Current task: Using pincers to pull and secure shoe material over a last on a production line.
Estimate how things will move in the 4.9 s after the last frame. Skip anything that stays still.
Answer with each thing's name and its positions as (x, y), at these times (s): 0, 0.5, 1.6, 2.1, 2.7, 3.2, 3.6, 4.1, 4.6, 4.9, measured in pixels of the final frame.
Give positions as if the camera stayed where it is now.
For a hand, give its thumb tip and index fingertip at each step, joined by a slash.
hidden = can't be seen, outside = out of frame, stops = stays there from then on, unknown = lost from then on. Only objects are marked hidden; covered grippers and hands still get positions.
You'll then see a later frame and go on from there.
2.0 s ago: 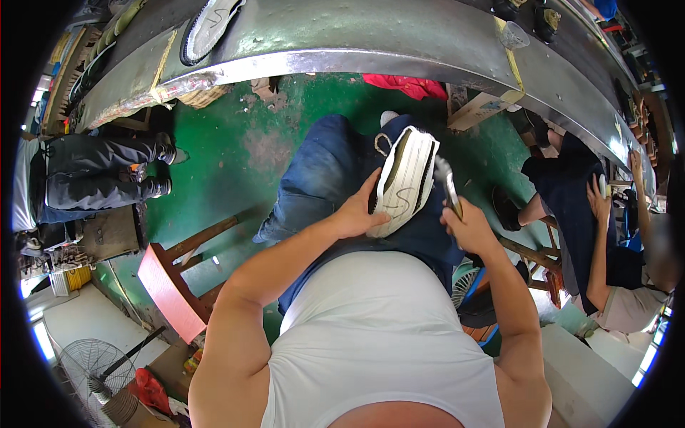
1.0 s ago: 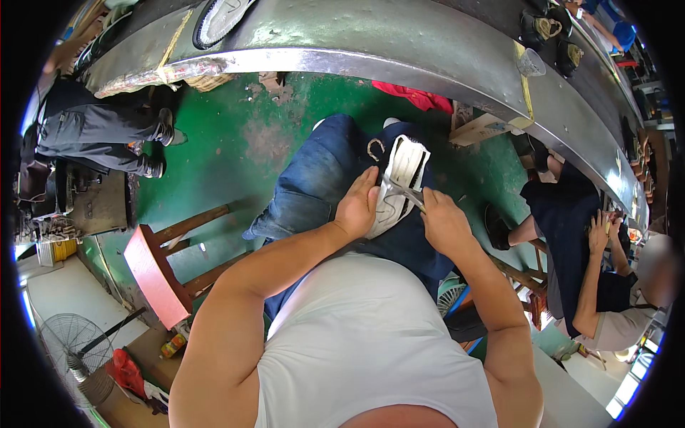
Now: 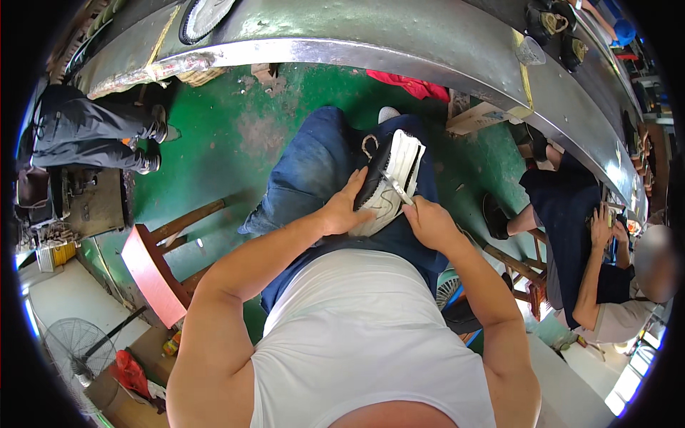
metal lasting pincers: (400, 192) (444, 204) (391, 178) (387, 191) (401, 143) (403, 205) (386, 202) (395, 203) (400, 221) (392, 235)
black shoe on last with white insole: (390, 182) (398, 156) (374, 180) (375, 176) (376, 180) (376, 180) (379, 183) (388, 178) (387, 182) (387, 176)
left hand: (372, 213)/(364, 171) (409, 154)/(406, 109) (365, 148)/(382, 156) (374, 149)/(379, 144) (386, 156)/(383, 151) (388, 159)/(387, 157) (392, 165)/(385, 160) (393, 173)/(389, 154) (384, 185)/(372, 154) (382, 192)/(364, 155)
right hand: (406, 206)/(417, 206) (429, 223)/(428, 219) (396, 199)/(403, 199) (383, 203)/(376, 207) (411, 159)/(414, 175) (419, 226)/(412, 206) (415, 219)/(414, 209) (410, 221)/(412, 210) (414, 237)/(415, 228) (413, 248)/(419, 243)

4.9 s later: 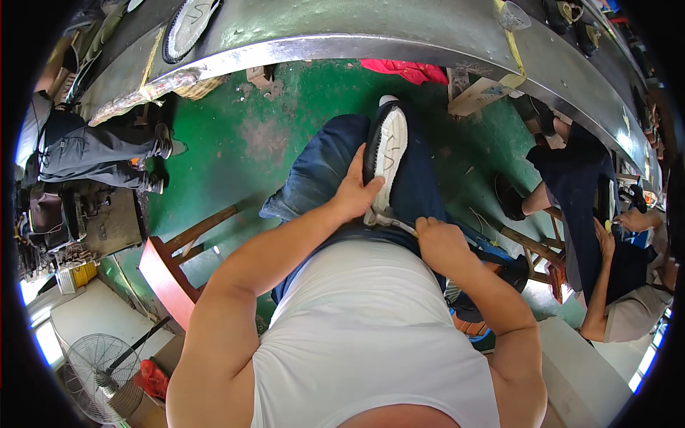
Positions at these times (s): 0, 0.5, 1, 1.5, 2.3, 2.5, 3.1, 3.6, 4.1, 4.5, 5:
metal lasting pincers: (396, 223) (395, 179) (428, 190) (419, 189) (417, 182) (414, 183) (406, 126) (378, 99) (404, 172) (395, 169) (384, 151)
black shoe on last with white insole: (385, 163) (380, 164) (365, 158) outside outside stops
black shoe on last with white insole: (190, 27) (190, 27) (190, 27) (190, 27) (201, 1) outside (363, 173) (359, 178) (360, 176) (362, 172) (351, 172)
left hand: (382, 179)/(361, 145) (378, 198)/(357, 152) (350, 178)/(354, 148) outside outside outside (363, 161)/(369, 112) (372, 148)/(376, 117) (367, 143)/(372, 113) (365, 146)/(369, 110) (351, 135)/(353, 111)
right hand: (419, 234)/(425, 229) (401, 193)/(412, 199) (432, 199)/(420, 212) (427, 193)/(412, 210) (425, 184)/(410, 203) (423, 185)/(408, 204) (385, 168)/(400, 137) (389, 121)/(393, 111) (404, 203)/(401, 196) (397, 176)/(383, 179) (382, 175)/(386, 175)

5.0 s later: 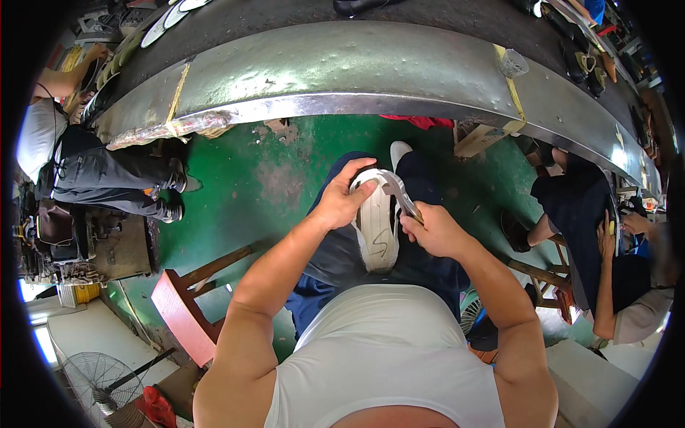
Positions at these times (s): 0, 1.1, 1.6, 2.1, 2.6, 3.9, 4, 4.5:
metal lasting pincers: (404, 199) (419, 197) (428, 194) (459, 230) (411, 235) (430, 196) (425, 198) (421, 212)
black shoe on last with white insole: (377, 219) (392, 241) (396, 206) (412, 220) (409, 220) (406, 213) stops
left hand: (375, 185)/(376, 163) (393, 269)/(386, 228) (385, 201)/(381, 187) (388, 243)/(397, 202) (383, 205)/(396, 205) (403, 225)/(414, 200) (395, 230)/(392, 204) (394, 251)/(387, 209)
right hand: (402, 221)/(405, 221) (405, 221)/(404, 211) (402, 213)/(413, 204) (450, 238)/(446, 235) (432, 252)/(432, 237) (431, 209)/(437, 211) (430, 214)/(436, 215) (429, 229)/(431, 235)

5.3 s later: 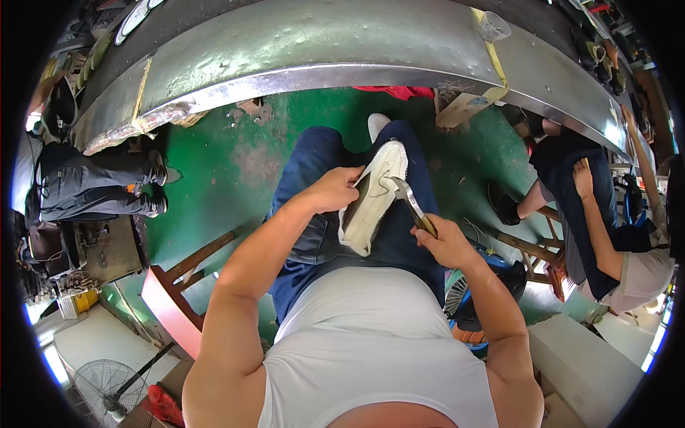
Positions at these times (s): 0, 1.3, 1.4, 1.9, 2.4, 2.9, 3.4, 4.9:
metal lasting pincers: (413, 205) (389, 189) (388, 188) (415, 202) (398, 168) (397, 208) (395, 208) (385, 245)
left hand: (368, 189)/(371, 176) (370, 169)/(371, 161) (373, 169)/(374, 161) (383, 167)/(379, 164) (391, 177)/(379, 167) (388, 177)/(377, 169) (384, 176)/(373, 167) (379, 211)/(361, 171)
right hand: (419, 234)/(417, 230) (394, 208)/(401, 214) (389, 212)/(394, 222) (420, 215)/(411, 222) (408, 181)/(417, 193) (420, 225)/(418, 200) (410, 223)/(413, 211) (409, 255)/(413, 248)

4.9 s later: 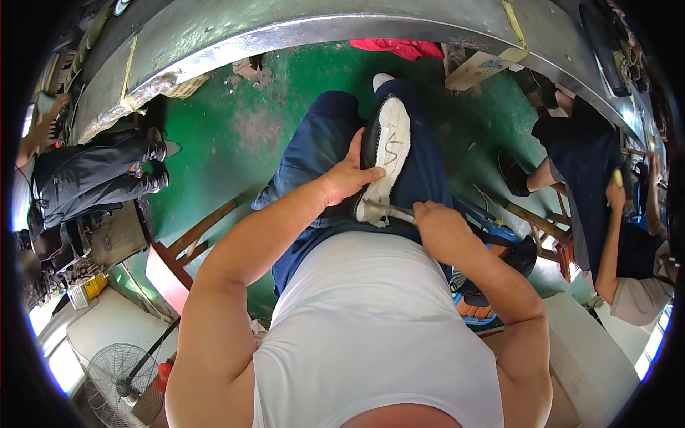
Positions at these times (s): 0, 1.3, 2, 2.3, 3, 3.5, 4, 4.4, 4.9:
metal lasting pincers: (391, 212) (401, 157) (407, 199) stops
black shoe on last with white insole: (384, 160) (385, 156) (346, 38) (343, 43) (370, 95) (366, 162) (366, 157) (424, 35) outside
left hand: (385, 175)/(365, 131) (381, 187)/(355, 139) (296, 32)/(361, 27) (290, 36)/(355, 29) (328, 99)/(360, 87) (345, 136)/(363, 140) (348, 130)/(360, 126) (278, 41)/(265, 17) (271, 8)/(262, 2)
right hand: (416, 223)/(421, 216) (408, 178)/(415, 187) (417, 215)/(425, 194) (408, 149)/(411, 109) (404, 99)/(404, 56) (374, 125)/(356, 131) (363, 140)/(370, 118) (468, 83)/(467, 17) outside

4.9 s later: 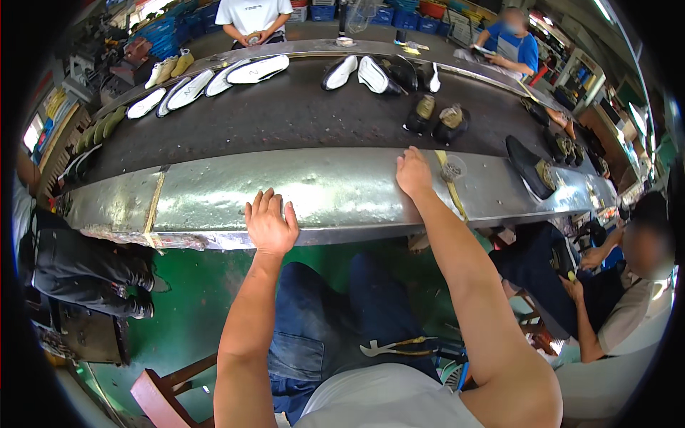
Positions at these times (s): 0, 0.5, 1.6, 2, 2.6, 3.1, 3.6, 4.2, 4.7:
metal lasting pincers: (394, 348) (394, 348) (451, 320) (419, 354) (451, 352) (419, 317) (362, 181) (356, 240) (302, 194)
pair of lasted shoes with white insoles: (248, 73) (248, 73) (248, 73) (248, 73) (248, 73) (248, 73) (248, 73) (285, 70) (271, 107)
left hand: (287, 206)/(279, 198) (273, 315)/(258, 309) (261, 422)/(258, 410) (332, 413)/(329, 403) (343, 405)/(343, 403) (282, 356)/(271, 356) (247, 145)/(241, 143) (268, 83)/(250, 85) unknown
right hand: (396, 161)/(403, 153) (412, 360)/(409, 337) (453, 354)/(454, 339) (424, 383)/(424, 368) (450, 391)/(446, 382) (422, 342)/(428, 327) (368, 191)/(372, 169) (369, 193)/(365, 173) (351, 180)/(355, 171)

